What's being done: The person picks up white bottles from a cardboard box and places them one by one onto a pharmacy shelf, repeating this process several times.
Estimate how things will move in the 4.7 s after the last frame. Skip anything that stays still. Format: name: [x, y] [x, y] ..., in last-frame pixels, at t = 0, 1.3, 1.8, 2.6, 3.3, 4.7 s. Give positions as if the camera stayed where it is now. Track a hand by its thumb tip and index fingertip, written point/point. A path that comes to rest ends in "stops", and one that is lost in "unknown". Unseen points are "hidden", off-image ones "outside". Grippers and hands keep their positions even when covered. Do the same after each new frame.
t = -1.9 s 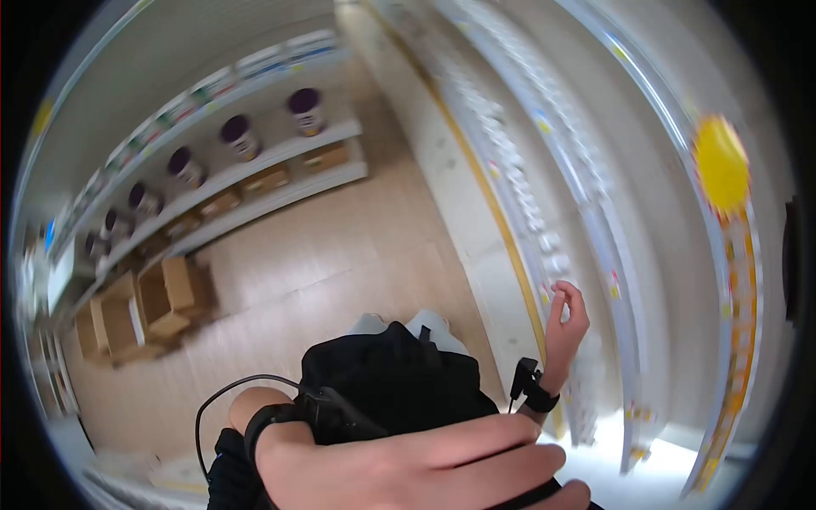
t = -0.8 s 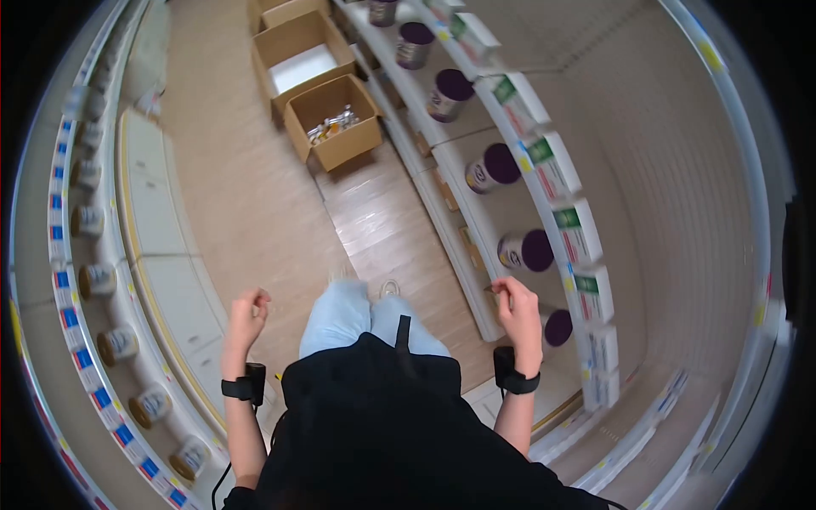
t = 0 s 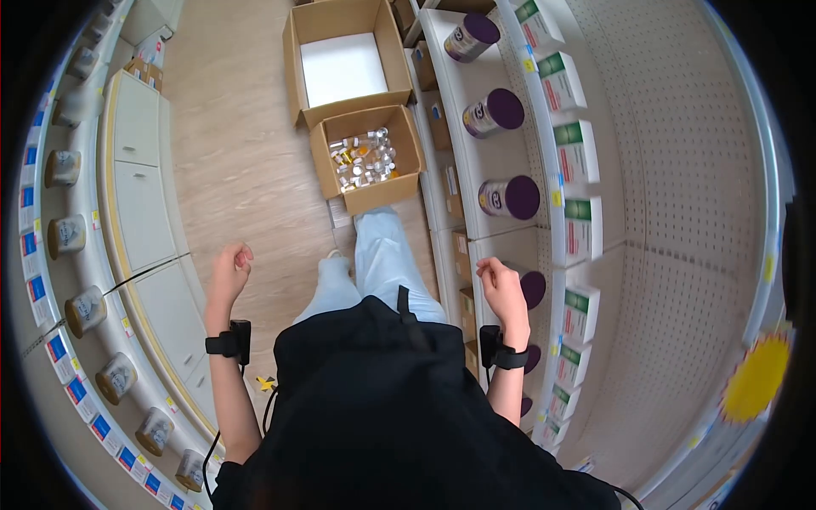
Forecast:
left hand: [243, 265]/[246, 258] [329, 153]/[327, 151] [329, 153]/[327, 152] [329, 152]/[327, 152] [329, 152]/[325, 153] [373, 119]/[368, 116]
right hand: [487, 269]/[483, 266] [354, 181]/[351, 179] [350, 181]/[352, 183] [360, 182]/[361, 184] [355, 187]/[355, 189] [399, 124]/[396, 116]

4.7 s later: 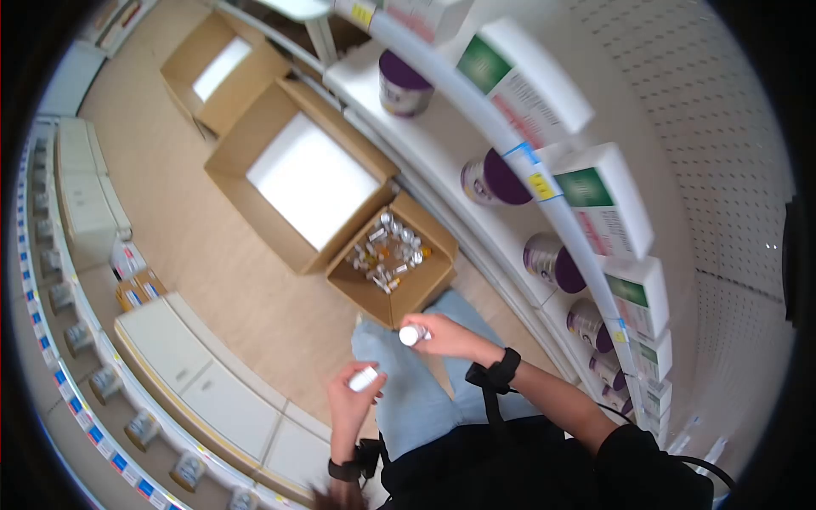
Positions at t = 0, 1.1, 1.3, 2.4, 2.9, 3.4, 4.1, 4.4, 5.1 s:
small white pill bottle: [412, 335] outside outside outside outside outside outside stops
small white pill bottle: [363, 379] outside outside outside outside outside outside outside outside
left hand: [384, 376]/[376, 368] outside outside outside outside outside outside outside outside
right hand: [412, 345]/[402, 335] outside outside outside outside outside outside outside outside

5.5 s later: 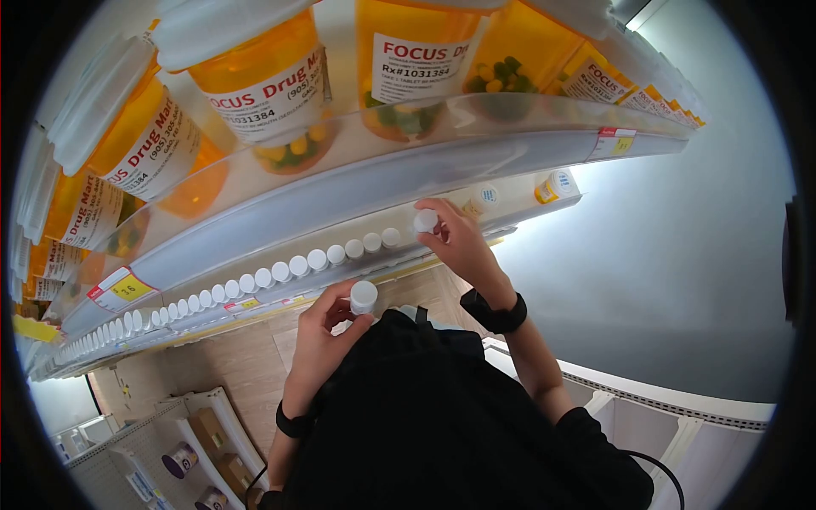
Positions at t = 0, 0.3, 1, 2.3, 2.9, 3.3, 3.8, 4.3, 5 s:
small white pill bottle: [427, 222] [416, 231] [410, 234] [409, 232] [416, 230] [416, 228] [412, 232] [411, 229] [236, 265]
small white pill bottle: [362, 298] [355, 303] [354, 298] [347, 301] [348, 300] [347, 303] [332, 304] [312, 308] [306, 324]
left hand: [369, 319]/[362, 287] [362, 322]/[354, 289] [358, 318]/[348, 290] [352, 320]/[342, 293] [354, 320]/[344, 292] [352, 323]/[341, 294] [341, 324]/[331, 300] [329, 322]/[323, 305] [320, 338]/[311, 318]
right hand: [423, 236]/[420, 212] [418, 243]/[412, 220] [415, 241]/[402, 220] [414, 244]/[397, 220] [424, 237]/[410, 221] [416, 233]/[405, 214] [418, 241]/[405, 219] [413, 244]/[403, 222] [254, 225]/[241, 215]

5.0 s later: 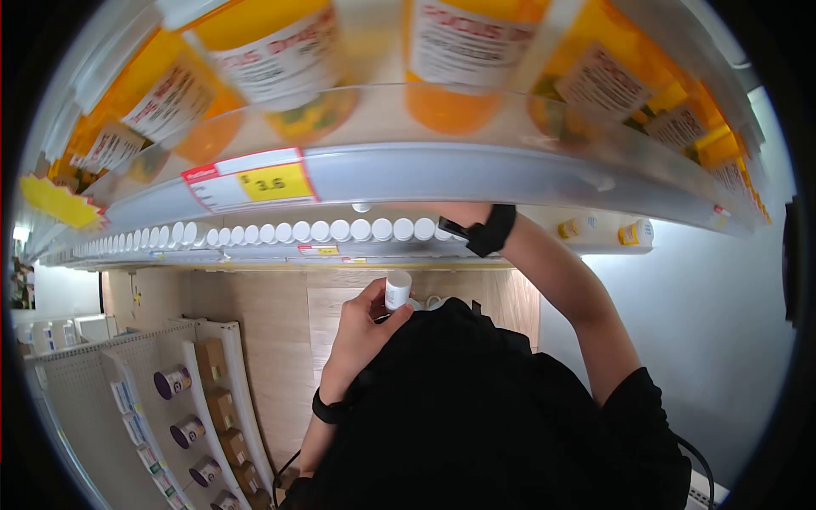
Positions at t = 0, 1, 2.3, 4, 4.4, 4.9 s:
small white pill bottle: [362, 207] [339, 208] stops
small white pill bottle: [398, 289] [360, 283] hidden [323, 208] stops
left hand: [409, 308]/[404, 285] [363, 301]/[358, 279] [295, 256]/[276, 234] unknown
right hand: [398, 173]/[386, 158] [309, 204]/[299, 200] unknown

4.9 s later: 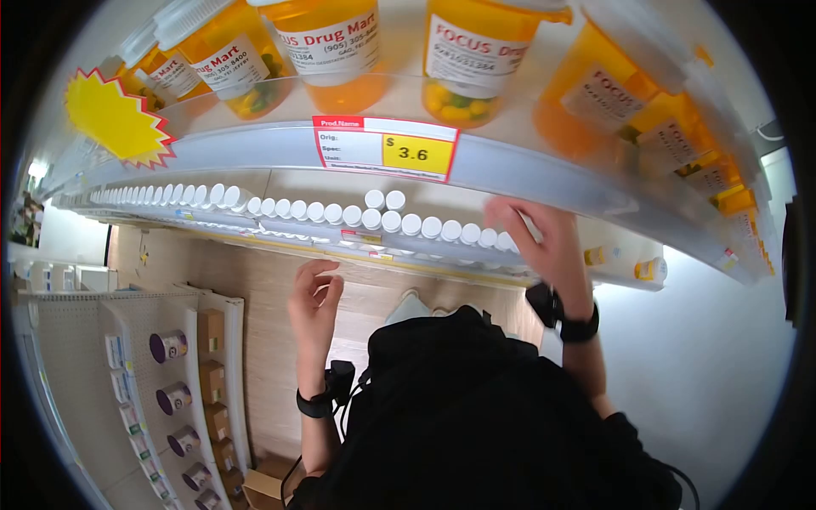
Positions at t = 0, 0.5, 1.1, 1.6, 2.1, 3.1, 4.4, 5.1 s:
left hand: [340, 281]/[335, 267] [377, 387]/[372, 372] outside outside outside outside [288, 506]/[287, 505] [288, 506]/[289, 505]
right hand: [505, 207]/[497, 205] [541, 311]/[534, 308] [319, 468]/[317, 462] [232, 486]/[242, 477] [178, 473]/[184, 469] [246, 509]/[249, 508] [293, 479]/[292, 475] [281, 500]/[285, 498]

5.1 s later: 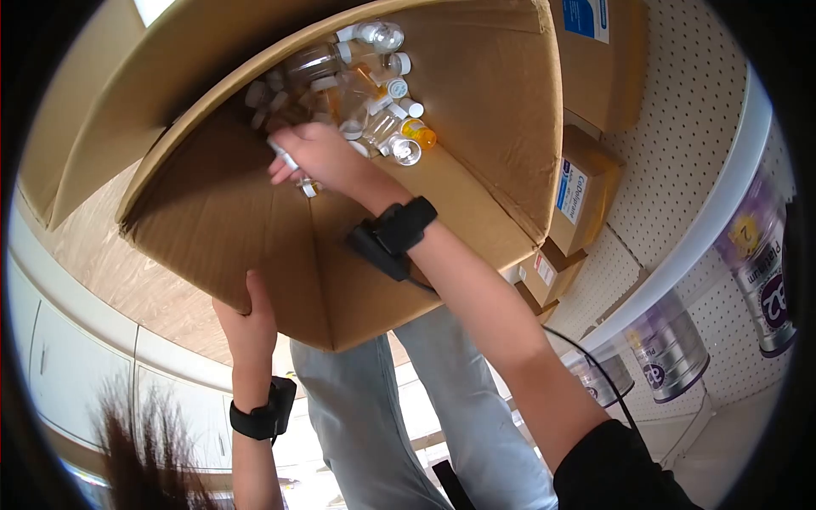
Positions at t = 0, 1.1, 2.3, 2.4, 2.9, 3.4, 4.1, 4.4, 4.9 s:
white Drug Mart pill bottle: hidden hidden [406, 143] [374, 251] hidden hidden outside outside outside
small white pill bottle: [283, 156] hidden [421, 198] [375, 294] hidden hidden outside outside outside
left hand: [246, 273]/[248, 267] [254, 274]/[253, 260] [233, 307]/[184, 299] [277, 397]/[201, 370] unknown
right hand: [280, 139]/[274, 154] [400, 110]/[400, 102] [377, 143]/[381, 164] [350, 273]/[364, 264] unknown

